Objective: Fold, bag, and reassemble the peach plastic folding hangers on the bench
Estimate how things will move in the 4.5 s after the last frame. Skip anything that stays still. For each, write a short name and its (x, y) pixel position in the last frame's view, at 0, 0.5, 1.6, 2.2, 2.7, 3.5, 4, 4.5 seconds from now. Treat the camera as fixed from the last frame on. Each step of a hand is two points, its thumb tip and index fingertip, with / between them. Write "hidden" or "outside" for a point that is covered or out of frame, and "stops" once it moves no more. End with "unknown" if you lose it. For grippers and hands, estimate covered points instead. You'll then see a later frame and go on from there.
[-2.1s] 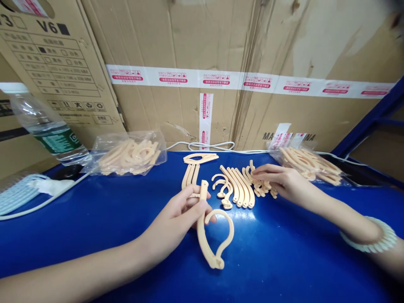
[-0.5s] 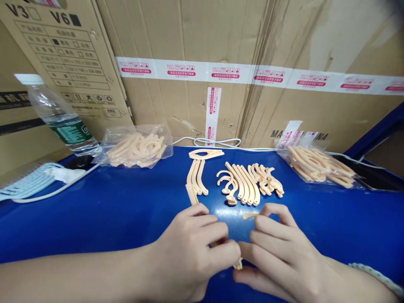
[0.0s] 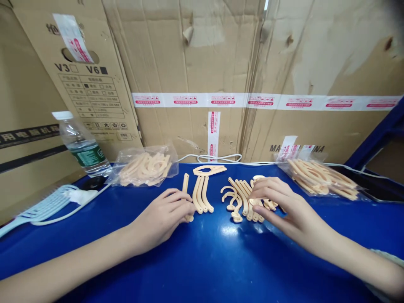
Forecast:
peach hanger arm: (186, 190) (191, 196) (196, 197) stops
peach hanger hook: (258, 179) (225, 192) hidden hidden hidden hidden hidden hidden
peach hanger arm: (208, 173) (208, 173) (217, 170) (243, 191) (212, 212) (219, 257) (219, 294) (214, 274)
peach hanger arm: (210, 167) (210, 167) (219, 167) (256, 190) (254, 241) (251, 231) (240, 252) (231, 236)
small peach hanger clip: hidden hidden hidden hidden (262, 220) (280, 210) (283, 273) (284, 217)
left hand: (189, 213)/(197, 219) (194, 212)/(204, 201) (215, 174)/(216, 167) (239, 203)/(247, 178) (222, 211)/(223, 216) (238, 228)/(236, 243) (241, 254)/(239, 268) (235, 232)/(237, 253)
right hand: (255, 207)/(250, 205) (231, 218)/(223, 206) (260, 247)/(237, 250) (259, 227)/(255, 225) (259, 223)/(264, 238) (256, 229)/(255, 230) (267, 262)/(244, 259) unknown

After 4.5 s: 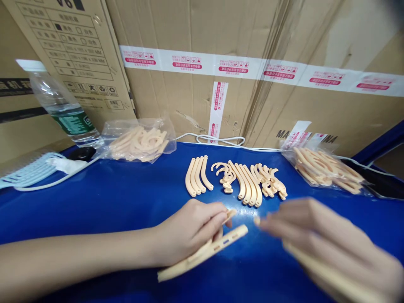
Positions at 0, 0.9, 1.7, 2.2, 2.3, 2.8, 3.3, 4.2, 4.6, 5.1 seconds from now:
peach hanger arm: (202, 255) (207, 233) (203, 253) (223, 205) (218, 207) (208, 209) (212, 207) stops
peach hanger arm: (224, 219) (233, 228) (275, 212) (285, 211) (290, 209) (298, 202) (259, 178) (259, 178) (255, 176) (259, 179)
peach hanger hook: hidden (223, 233) (233, 214) (238, 204) (236, 206) (224, 201) (229, 201) stops
small peach hanger clip: (288, 205) (290, 165) (290, 180) (290, 180) (290, 180) (290, 180) hidden hidden hidden hidden
small peach hanger clip: hidden (215, 210) (225, 192) (230, 182) (222, 191) (212, 180) (214, 180) stops
left hand: (230, 215)/(229, 236) (231, 202)/(235, 194) (225, 192)/(236, 197) (232, 200)/(226, 214) (233, 199)/(226, 213) (221, 186)/(214, 210) (224, 188)/(219, 211) stops

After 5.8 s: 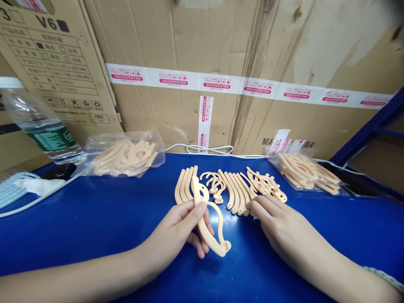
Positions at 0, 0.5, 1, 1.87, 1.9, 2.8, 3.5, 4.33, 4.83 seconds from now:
peach hanger arm: (201, 223) (208, 230) (206, 227) (229, 240) (229, 241) (181, 249) (213, 233) (179, 235) (159, 192)
peach hanger hook: (219, 213) (224, 221) (234, 260) hidden hidden (216, 252) (230, 245) (246, 238) (225, 194)
small peach hanger clip: (205, 193) (216, 201) (228, 214) (250, 244) (250, 244) (266, 179) hidden hidden hidden
left hand: (214, 203)/(210, 225) (218, 214)/(215, 224) (217, 219)/(212, 235) (214, 244)/(215, 234) (214, 244)/(214, 235) (216, 205)/(205, 217) (211, 205)/(206, 189) (230, 296)/(218, 300) (166, 219)/(168, 222)
right hand: (260, 213)/(252, 221) (250, 268)/(219, 249) (251, 238)/(233, 221) (234, 247)/(243, 272) (234, 249)/(248, 276) (281, 183)/(260, 182) (247, 267)/(238, 253) outside (228, 208)/(220, 206)

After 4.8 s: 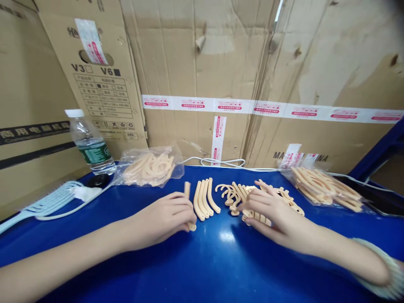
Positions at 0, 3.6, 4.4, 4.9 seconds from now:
peach hanger arm: (196, 200) (196, 200) (198, 189) (199, 188)
peach hanger arm: (187, 200) (193, 200) (195, 189) (195, 188)
peach hanger arm: (266, 208) (266, 208) (258, 194) (264, 184)
bunch of peach hanger arms: (206, 197) (206, 197) (207, 188) (208, 187)
bunch of peach hanger arms: (243, 193) (243, 193) (248, 195) (252, 181)
pile of peach hanger clips: (285, 199) (285, 199) (285, 199) (283, 190)
right hand: (247, 218)/(239, 216) (279, 214)/(270, 216) (261, 252)/(244, 207) (245, 232)/(239, 191)

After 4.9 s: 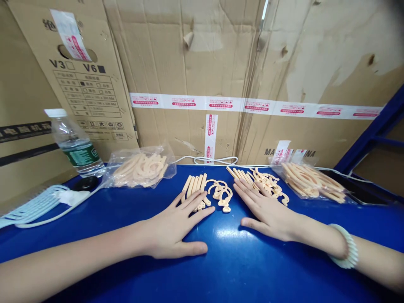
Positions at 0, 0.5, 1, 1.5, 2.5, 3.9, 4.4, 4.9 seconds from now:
peach hanger arm: (191, 187) (191, 185) (193, 176) (195, 181) stops
peach hanger arm: (186, 187) (187, 185) (190, 176) (188, 179) (186, 185) (196, 214) stops
bunch of peach hanger hooks: (220, 194) (221, 179) stops
peach hanger hook: hidden hidden hidden (227, 178) (229, 169) (237, 205) (234, 193) (236, 196)
left hand: (207, 251)/(215, 208) (209, 239)/(210, 201) (194, 204)/(200, 196) (188, 200)/(197, 195) (184, 197)/(192, 200) (212, 218)/(218, 216) (208, 218)/(216, 214) (212, 220)/(216, 220)
right hand: (237, 228)/(231, 189) (221, 230)/(215, 192) (241, 174)/(236, 175) (221, 182)/(225, 184) (231, 186)/(231, 188) (225, 223)/(225, 225) (226, 215)/(228, 216) (224, 220)/(230, 221)

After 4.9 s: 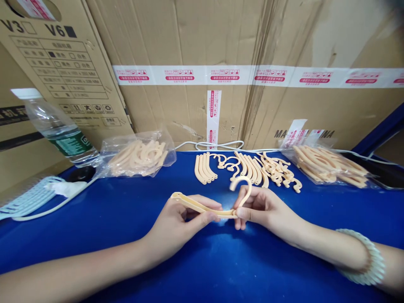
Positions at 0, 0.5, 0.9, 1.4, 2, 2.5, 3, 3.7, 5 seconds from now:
peach hanger arm: (201, 207) (202, 203) (203, 195) (198, 192) (197, 191) (198, 194) (195, 196) (193, 197) (209, 202)
peach hanger hook: (245, 185) (235, 192) (226, 193) (223, 187) (222, 188) (223, 199) (227, 196) (233, 192) (236, 176)
peach hanger arm: hidden hidden hidden (242, 161) (237, 160) (241, 173) (255, 199) (253, 201) (262, 198)
left hand: (217, 212)/(222, 212) (216, 203)/(213, 205) (224, 223)/(214, 204) (220, 214)/(209, 198) (219, 216)/(209, 197) (219, 219)/(210, 196) (219, 224)/(208, 208) (221, 222)/(207, 211) (198, 203)/(199, 201)
right hand: (232, 213)/(238, 212) (229, 214)/(227, 217) (229, 212)/(224, 206) (246, 176)/(240, 177) (264, 165)/(257, 163) (238, 198)/(239, 189) (229, 218)/(229, 216) (225, 230)/(229, 222) unknown

